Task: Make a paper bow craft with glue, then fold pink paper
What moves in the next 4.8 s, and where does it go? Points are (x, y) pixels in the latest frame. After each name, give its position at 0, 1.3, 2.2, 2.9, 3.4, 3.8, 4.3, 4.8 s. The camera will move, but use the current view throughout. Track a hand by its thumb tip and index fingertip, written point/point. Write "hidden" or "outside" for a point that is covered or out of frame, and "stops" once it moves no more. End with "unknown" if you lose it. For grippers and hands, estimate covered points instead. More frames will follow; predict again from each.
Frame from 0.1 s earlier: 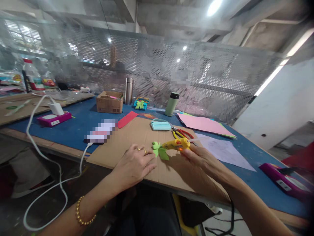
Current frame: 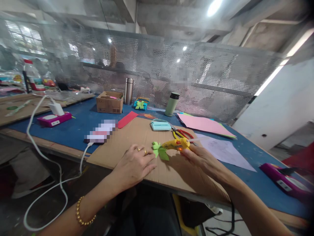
yellow hot glue gun: (181, 144) (220, 141) (222, 153) stops
green paper bow: (159, 150) (161, 151) (172, 139) (169, 139) (166, 139) (165, 139) stops
left hand: (156, 165)/(157, 158) (153, 157)/(156, 150) (167, 137)/(164, 139) (165, 137)/(163, 137) (161, 136)/(160, 136) (161, 136)/(160, 136) (161, 134)/(160, 134) (162, 133)/(160, 134)
right hand: (180, 148)/(177, 154) (219, 148)/(220, 152) (194, 131)/(187, 129) (173, 130)/(172, 133) (170, 131)/(170, 131) (171, 133)/(168, 134) (172, 133)/(167, 134) (171, 134)/(165, 136)

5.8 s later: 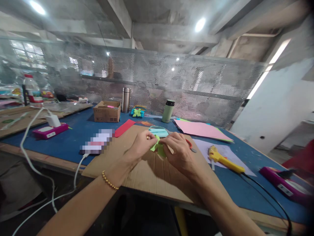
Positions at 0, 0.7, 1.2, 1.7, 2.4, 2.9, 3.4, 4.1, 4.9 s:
green paper bow: (158, 145) (156, 144) (158, 143) (157, 137) (163, 138) (159, 137) (159, 149) stops
left hand: (157, 141)/(156, 141) (154, 142)/(155, 142) (155, 138)/(153, 138) (155, 137)/(151, 128) (160, 141)/(157, 139) (157, 142)/(152, 141) (155, 147)/(153, 144) (149, 135)/(148, 136) (150, 137)/(148, 138)
right hand: (165, 143)/(160, 146) (160, 153)/(157, 156) (171, 142)/(166, 142) (165, 140)/(164, 145) (164, 140)/(161, 136) (170, 143)/(168, 141) (179, 136)/(180, 131) (180, 134)/(179, 135) (195, 123)/(197, 138)

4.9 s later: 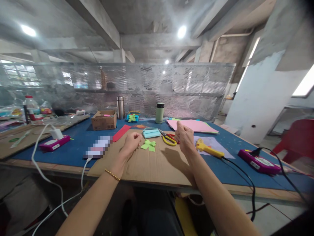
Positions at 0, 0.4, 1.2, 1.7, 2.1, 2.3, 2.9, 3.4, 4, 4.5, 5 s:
light blue paper basket with handle: (152, 134) (152, 134) (157, 135) (155, 133) (156, 126) (161, 125) (162, 127) (163, 127) (166, 126) (162, 128) (162, 126)
left hand: (143, 137)/(142, 139) (144, 131)/(141, 131) (150, 132)/(149, 133) (150, 130)/(149, 131) (150, 126)/(149, 125) (151, 126)/(151, 125) (158, 126)/(158, 125) (160, 131)/(159, 128) (158, 125)/(155, 128) (158, 126)/(157, 128) (158, 126)/(159, 127)
right hand: (176, 120)/(181, 132) (169, 129)/(170, 134) (166, 136)/(165, 140) (162, 138)/(157, 138) (166, 131)/(164, 127) (169, 124)/(166, 123) (166, 127)/(167, 120) (166, 126)/(166, 125) (172, 123)/(172, 125) (168, 126)/(168, 127) (165, 127)/(167, 124)

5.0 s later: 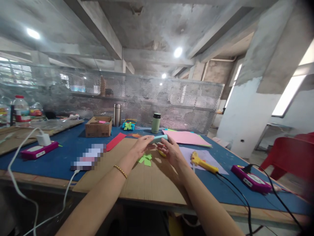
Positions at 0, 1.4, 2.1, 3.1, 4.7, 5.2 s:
left hand: (154, 137)/(155, 138) (149, 138)/(148, 138) (147, 137)/(147, 139) (147, 137)/(147, 139) (147, 139)/(147, 140) (151, 138)/(151, 139)
right hand: (160, 139)/(163, 135) (165, 138)/(170, 143) (164, 139)/(169, 145) (163, 140)/(168, 145) (164, 141)/(169, 145) (162, 140)/(166, 145)

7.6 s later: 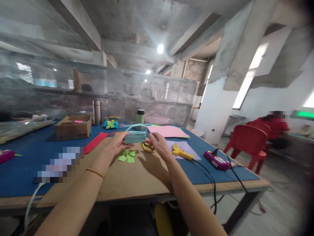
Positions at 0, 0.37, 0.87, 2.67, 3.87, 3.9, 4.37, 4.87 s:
yellow hot glue gun: (181, 153) (180, 152) (176, 142) (142, 142) (143, 141) (143, 141) (143, 142) (149, 139)
right hand: (151, 134)/(150, 138) (181, 155)/(182, 153) (175, 143)/(176, 145) (144, 145)/(143, 152) (145, 144)/(145, 152) (145, 144)/(145, 152) (145, 145)/(144, 151) (151, 142)/(150, 144)

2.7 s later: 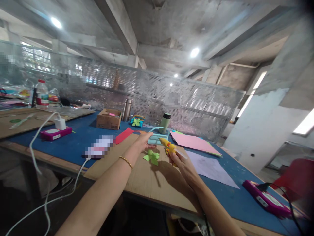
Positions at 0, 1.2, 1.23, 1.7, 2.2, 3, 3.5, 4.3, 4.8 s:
yellow hot glue gun: (170, 148) (171, 147) (171, 147) (171, 148) (179, 147) (206, 165) stops
green paper bow: (152, 157) (152, 157) (152, 157) (152, 157) (152, 157) (152, 157) (151, 157) (158, 145) (159, 144)
left hand: (154, 133)/(155, 135) (154, 133)/(155, 135) (154, 133)/(155, 135) (154, 133)/(155, 134) (153, 132)/(153, 134) (150, 129)/(150, 132) (151, 128)/(150, 131) (153, 131)/(153, 134) (156, 134)/(156, 137)
right hand: (171, 152)/(168, 158) (172, 151)/(169, 158) (172, 151)/(169, 158) (171, 151)/(169, 158) (179, 151)/(176, 152) (176, 152)/(176, 156) (156, 155)/(159, 159) (165, 148)/(164, 148) (167, 146)/(166, 145)

